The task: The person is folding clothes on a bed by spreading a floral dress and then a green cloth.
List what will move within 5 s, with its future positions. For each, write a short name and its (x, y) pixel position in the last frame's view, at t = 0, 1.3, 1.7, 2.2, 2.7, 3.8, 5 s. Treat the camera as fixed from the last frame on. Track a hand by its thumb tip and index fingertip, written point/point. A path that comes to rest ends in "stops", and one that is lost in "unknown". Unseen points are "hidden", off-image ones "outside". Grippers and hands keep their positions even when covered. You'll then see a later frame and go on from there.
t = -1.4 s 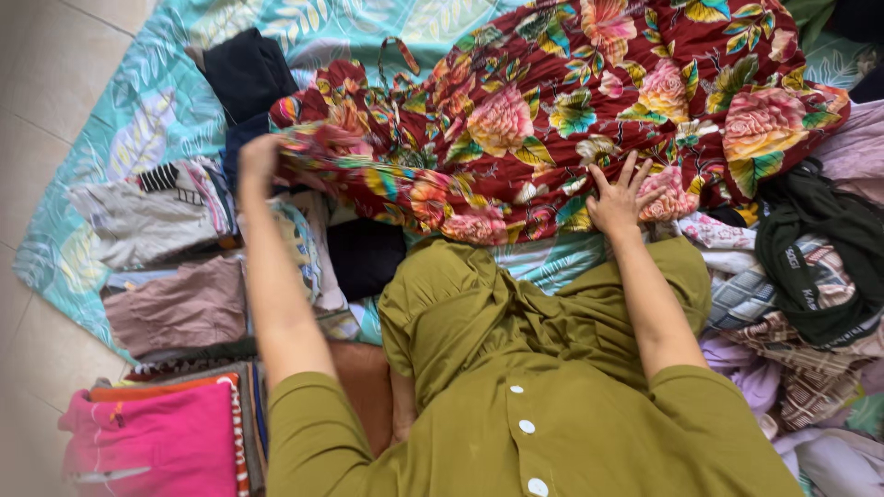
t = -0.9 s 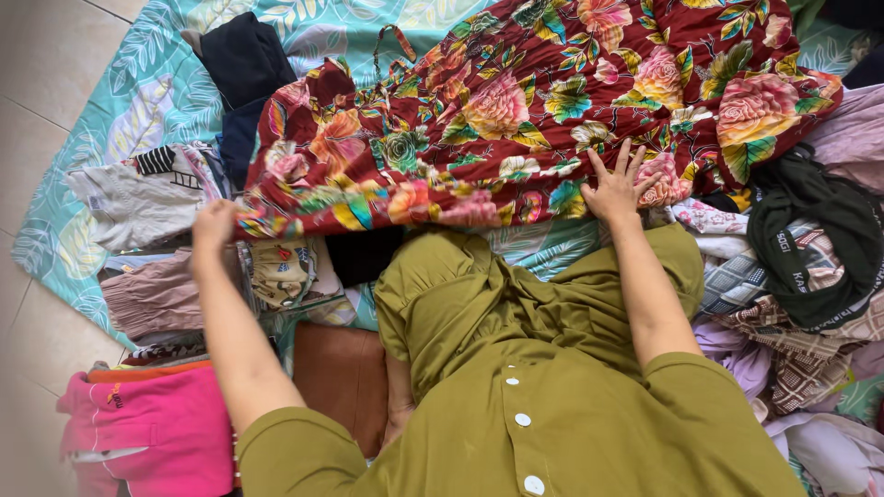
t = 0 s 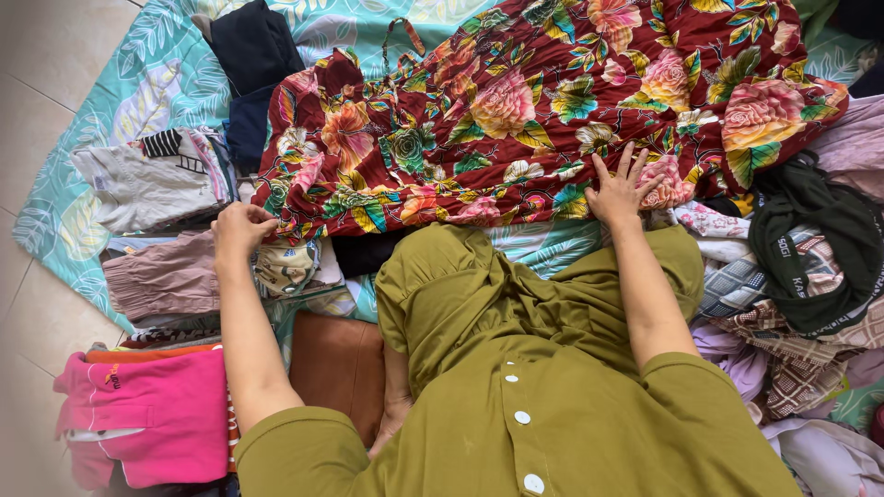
left hand: (274, 222)/(265, 218) (245, 155)/(242, 153) (272, 187)/(260, 187) (254, 231)/(252, 219) (210, 186)/(215, 189) (380, 163)/(374, 148) (511, 228)/(513, 213)
right hand: (586, 191)/(594, 154) (584, 190)/(593, 154) (584, 192)/(592, 156) (582, 190)/(591, 153) (583, 191)/(592, 154) (705, 146)/(733, 128) outside

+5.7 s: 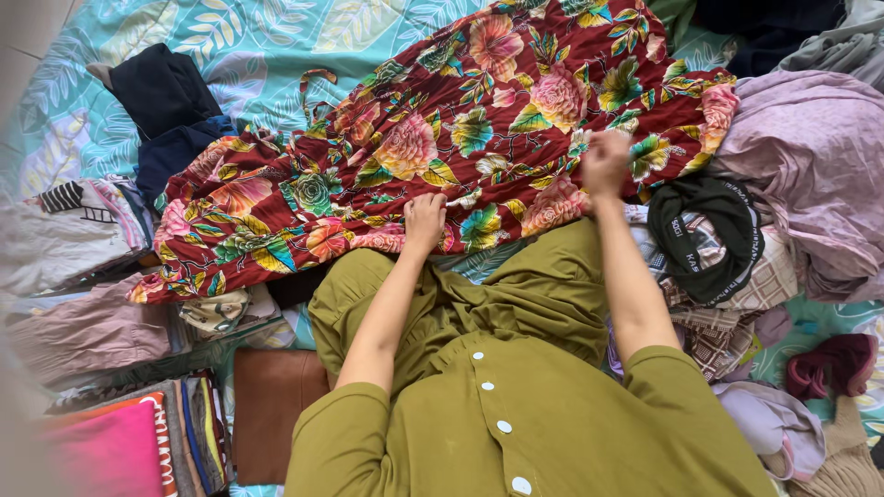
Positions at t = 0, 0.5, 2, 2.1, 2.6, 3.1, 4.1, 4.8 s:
left hand: (444, 209)/(444, 198) (440, 207)/(436, 187) (456, 241)/(436, 209) (456, 241)/(437, 209) (456, 240)/(431, 210) (454, 240)/(430, 210) (460, 244)/(444, 211) (459, 246)/(444, 212)
right hand: (600, 147)/(596, 138) (546, 160)/(548, 154) (486, 207)/(496, 165) (473, 217)/(483, 177) (459, 234)/(476, 196) (457, 234)/(475, 195) (462, 237)/(469, 202) (461, 237)/(468, 201)

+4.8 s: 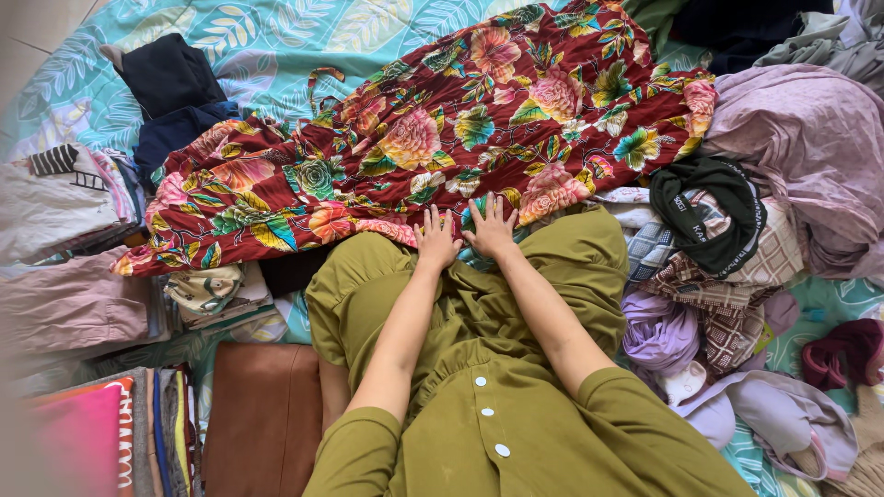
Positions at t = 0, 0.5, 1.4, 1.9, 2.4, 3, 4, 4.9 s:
green cloth: (656, 17) (656, 17) (656, 17) (656, 17) (656, 17) (656, 17) (510, 109) (490, 159)
left hand: (461, 244)/(447, 208) (461, 244)/(448, 208) (461, 243)/(447, 208) (461, 243)/(448, 208) (522, 181)/(514, 148) (554, 171)/(547, 137) (469, 140)/(488, 137) (393, 200)/(405, 195)
right hand: (463, 234)/(472, 199) (464, 234)/(472, 199) (464, 233)/(471, 197) (465, 230)/(472, 198) (523, 123)/(526, 118) (634, 38)/(643, 49) (514, 151)/(508, 134) (445, 220)/(453, 217)

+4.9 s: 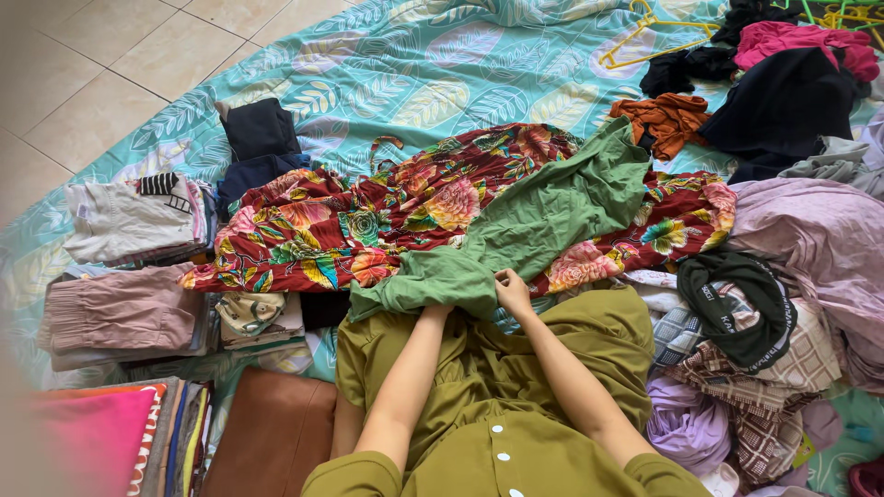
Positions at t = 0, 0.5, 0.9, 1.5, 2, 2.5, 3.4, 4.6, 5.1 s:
right hand: (489, 276)/(496, 274) (484, 277)/(491, 275) (483, 276)/(490, 275) (483, 276)/(489, 274) (482, 275)/(489, 273) (482, 276)/(489, 274) (481, 275)/(488, 273) (483, 277)/(488, 272) (527, 237)/(523, 242)

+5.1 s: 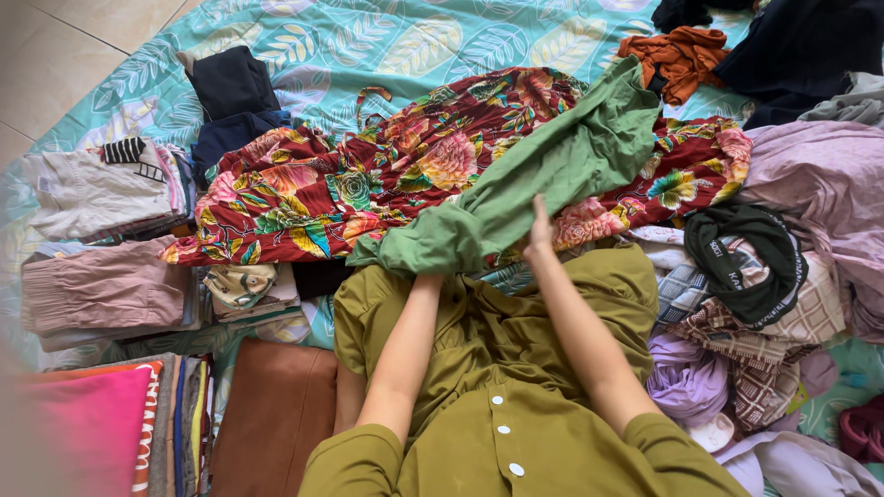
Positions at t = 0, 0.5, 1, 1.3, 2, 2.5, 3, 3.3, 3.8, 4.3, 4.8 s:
green cloth: (532, 174) (507, 115) (472, 182) (474, 185) (478, 196) (473, 195) (472, 193) (471, 194) (469, 192) stops
left hand: (437, 218)/(447, 212) (431, 212)/(446, 203) (485, 230)/(469, 207) (470, 224)/(460, 211) (441, 213)/(457, 211) (471, 222)/(475, 223) (474, 232)/(471, 230) stops
right hand: (532, 196)/(528, 201) (579, 74)/(547, 50) (517, 206)/(499, 204) (526, 206)/(514, 204) (538, 212)/(519, 205) (510, 219)/(483, 223) (488, 229)/(476, 236) stops

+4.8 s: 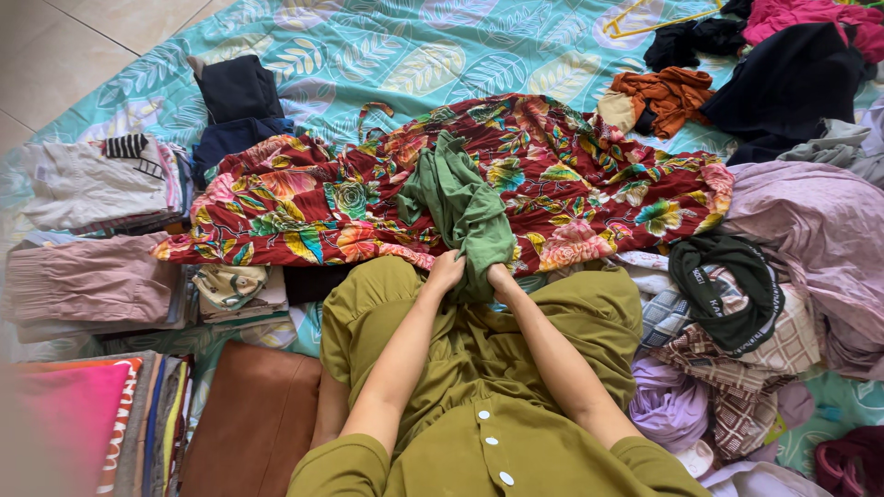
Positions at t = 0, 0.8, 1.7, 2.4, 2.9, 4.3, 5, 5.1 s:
green cloth: (463, 213) (461, 212) (477, 178) (490, 151) (511, 57) (461, 173) (462, 201) (462, 201)
left hand: (466, 253)/(463, 254) (464, 253)/(462, 253) (348, 158)/(377, 157) (347, 147)/(338, 112) (311, 78)/(290, 40) (452, 253)/(457, 244) (403, 244)/(429, 226) (419, 258)/(438, 243)
right hand: (479, 250)/(467, 256) (478, 250)/(466, 256) (613, 135)/(590, 141) (652, 69)/(646, 50) unknown

